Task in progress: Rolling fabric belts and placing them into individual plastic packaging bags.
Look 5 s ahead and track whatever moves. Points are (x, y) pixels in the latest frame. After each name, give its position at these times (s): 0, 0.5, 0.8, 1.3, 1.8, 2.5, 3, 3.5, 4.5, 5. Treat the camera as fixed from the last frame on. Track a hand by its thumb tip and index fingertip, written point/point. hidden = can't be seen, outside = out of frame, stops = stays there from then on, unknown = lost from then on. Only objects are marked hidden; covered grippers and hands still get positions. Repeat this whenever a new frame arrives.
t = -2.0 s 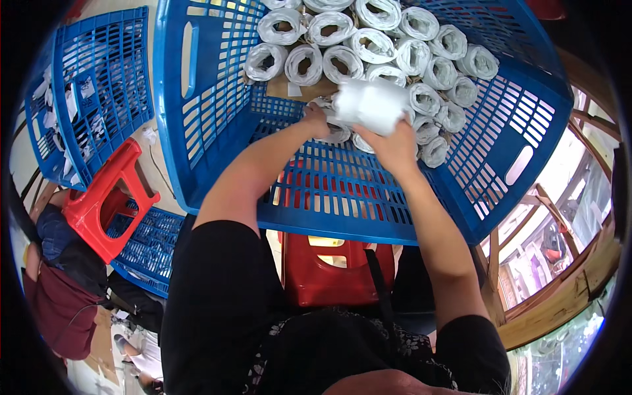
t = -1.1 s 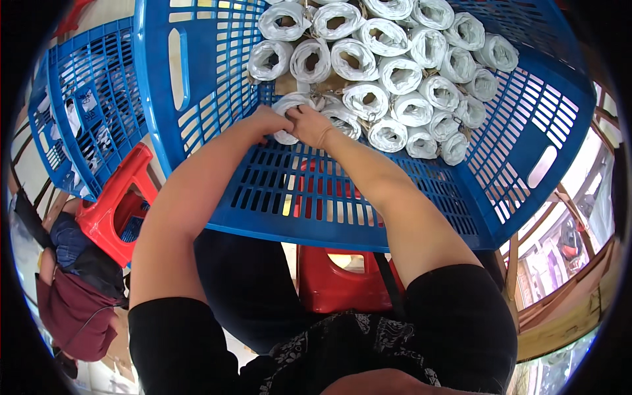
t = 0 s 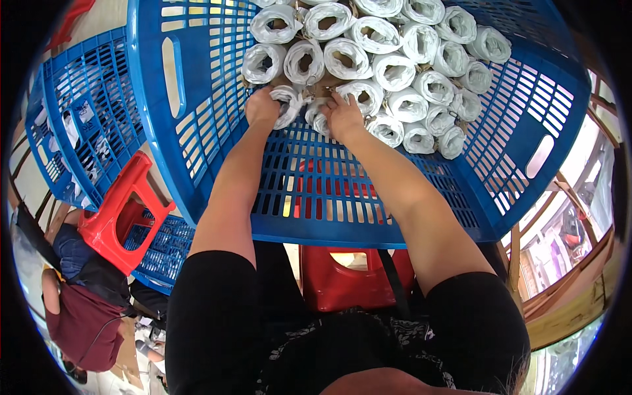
rolled white belt: (282, 106) (314, 94) (313, 99) (317, 95) (314, 90) hidden hidden (322, 93) stops
rolled white belt: hidden hidden hidden hidden hidden (576, 311) (580, 320) (270, 160) (288, 95) (277, 92)
rolled white belt: hidden hidden hidden hidden hidden (586, 320) hidden (558, 253) (293, 121) (290, 121)
left hand: (275, 101)/(275, 93) (307, 87)/(299, 89) (306, 99)/(295, 85) (313, 99)/(301, 91) (327, 112)/(319, 94) unknown
right hand: (332, 133)/(324, 105) (330, 133)/(326, 113) (322, 96)/(341, 98) (326, 98)/(337, 111) (363, 219)/(377, 192) unknown

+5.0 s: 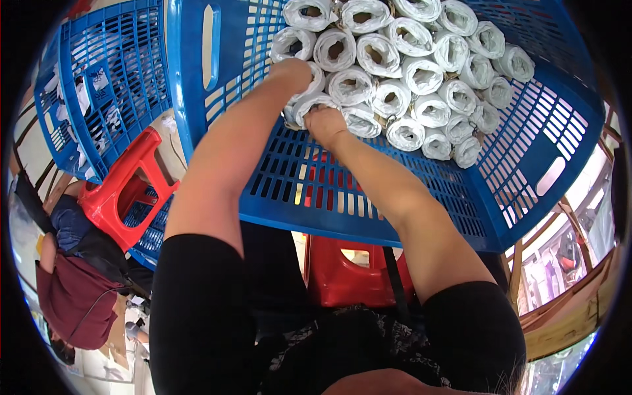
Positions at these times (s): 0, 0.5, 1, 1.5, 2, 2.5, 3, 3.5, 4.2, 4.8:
rolled white belt: (314, 111) (321, 113) (309, 113) (305, 113) (305, 117) (305, 113) (308, 115) (309, 116) (306, 112) (330, 116)
left hand: (301, 81)/(294, 78) (298, 111)/(292, 113) (305, 116)/(292, 115) (287, 111)/(282, 110) (287, 116)/(285, 110) (289, 114)/(290, 100) (291, 117)/(293, 109) (295, 115)/(293, 111) (290, 118)/(287, 114) (552, 171)/(549, 149)
right hand: (315, 127)/(315, 123) (323, 132)/(318, 123) (316, 135)/(308, 119) (323, 119)/(318, 102) (322, 118)/(316, 109) (318, 123)/(311, 102) (311, 118)/(312, 103) (314, 124)/(314, 108) (324, 113)/(325, 108) (424, 374)/(444, 374)

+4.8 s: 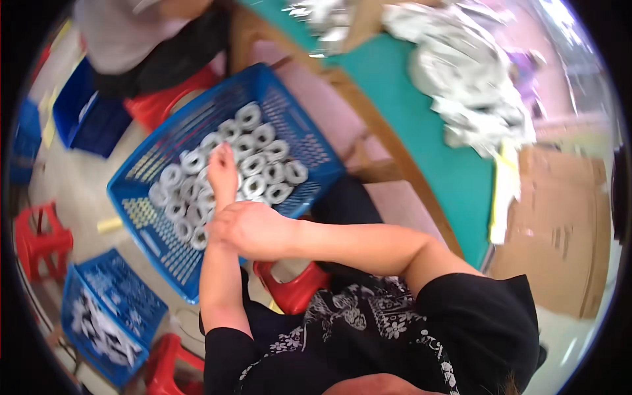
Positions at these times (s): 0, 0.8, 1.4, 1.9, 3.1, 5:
rolled white belt: (230, 240) (240, 223) (240, 223) (240, 223) hidden hidden
rolled white belt: (434, 69) (434, 196) (211, 247) (212, 251) hidden hidden
left hand: (230, 149)/(228, 146) (416, 223)/(415, 213) (216, 243)/(209, 244) (236, 222)/(229, 219) (425, 117)/(406, 95) (422, 221)/(423, 217)
right hand: (230, 244)/(218, 231) (470, 129)/(490, 111) (411, 171)/(421, 136) (404, 176)/(414, 135) (467, 269)/(473, 249) (436, 275)/(432, 270)

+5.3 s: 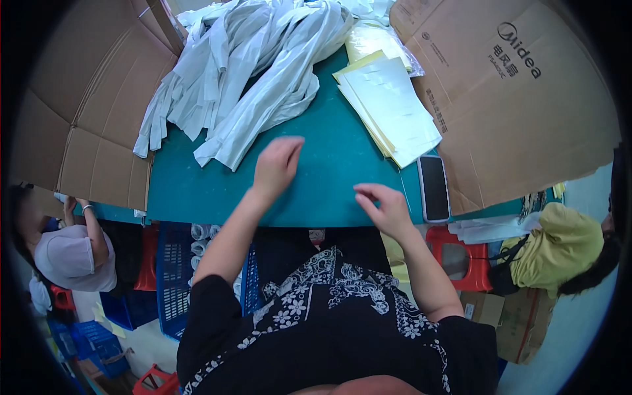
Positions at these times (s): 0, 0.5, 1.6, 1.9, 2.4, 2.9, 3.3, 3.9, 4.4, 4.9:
white wrapped belt with buckle: hidden hidden (270, 88) (270, 88) (273, 99) (304, 128) (304, 145) (292, 138) (292, 139) (289, 143)
pile of long white belts: (240, 71) (249, 61) (245, 71) (244, 74) (226, 101) stops
left hand: (298, 150)/(300, 144) (287, 122)/(276, 76) (243, 42)/(216, 27) (227, 40)/(213, 28) (270, 136)/(251, 131) (308, 179)/(305, 183) (281, 231)/(285, 230) (284, 226)/(289, 224) (278, 226)/(279, 225) (283, 249)/(286, 249)
right hand: (360, 199)/(358, 189) (324, 66)/(332, 74) (319, 46)/(325, 60) (277, 70)/(298, 59) (281, 99)/(292, 114) (301, 133)/(300, 139) (300, 126)/(298, 131) (293, 128)/(290, 132) (286, 133)/(286, 135) (287, 130)/(286, 135)

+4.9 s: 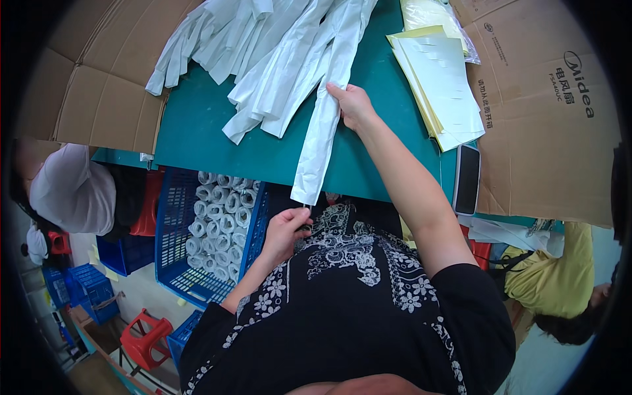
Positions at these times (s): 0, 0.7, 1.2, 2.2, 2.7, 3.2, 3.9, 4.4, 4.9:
white wrapped belt with buckle: (331, 99) (348, 97) (350, 118) (361, 136) (352, 140) (354, 132) (365, 130) (367, 146) (418, 126)
left hand: (303, 212)/(305, 211) (334, 162)/(339, 162) (344, 129)/(350, 131) (351, 170)/(356, 161) (342, 135)/(342, 141) (352, 142)/(348, 147) (358, 149)/(358, 141) (352, 129)/(361, 146) (411, 145)/(403, 137)
right hand: (328, 83)/(325, 89) (345, 98)/(340, 97) (356, 112)/(349, 108) (369, 128)/(353, 106) (353, 134)/(344, 128) (355, 134)/(349, 114) (364, 129)/(356, 115) (376, 141)/(370, 134) (418, 140)/(411, 138)

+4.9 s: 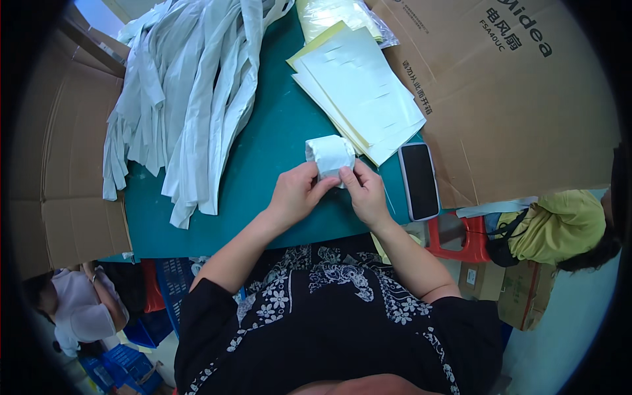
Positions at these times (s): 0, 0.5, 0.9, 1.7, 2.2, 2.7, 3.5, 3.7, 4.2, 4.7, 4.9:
white wrapped belt with buckle: (331, 158) (434, 159) (434, 117) (402, 91) (407, 98) (400, 103) (400, 113) (403, 106) (326, 120) (305, 162) (345, 129)
white sticker sheet with yellow backing: (359, 92) (358, 89) (343, 81) (350, 80) (347, 80) (345, 84) (345, 88) (344, 90) (339, 85) (296, 129) (303, 127)
white sticker strip: hidden hidden hidden hidden hidden (369, 122) (206, 103) (220, 128) (141, 177) (296, 185) (303, 180)
left hand: (333, 179)/(325, 171) (384, 131)/(392, 118) (337, 132)/(352, 132) (369, 127)/(366, 122) (370, 139)/(367, 134) (361, 127)/(358, 126) (184, 101)/(191, 76) (197, 145)/(198, 122) (144, 194)/(136, 169) (279, 192)/(283, 189) (300, 182)/(297, 181)
right hand: (340, 171)/(335, 167) (441, 181)/(445, 152) (450, 122)/(444, 107) (403, 85)/(404, 86) (407, 94)/(409, 95) (389, 100)/(400, 99) (384, 127)/(391, 119) (390, 121)/(395, 108) (325, 144)/(321, 134) (315, 178)/(315, 154) (340, 157)/(347, 136)

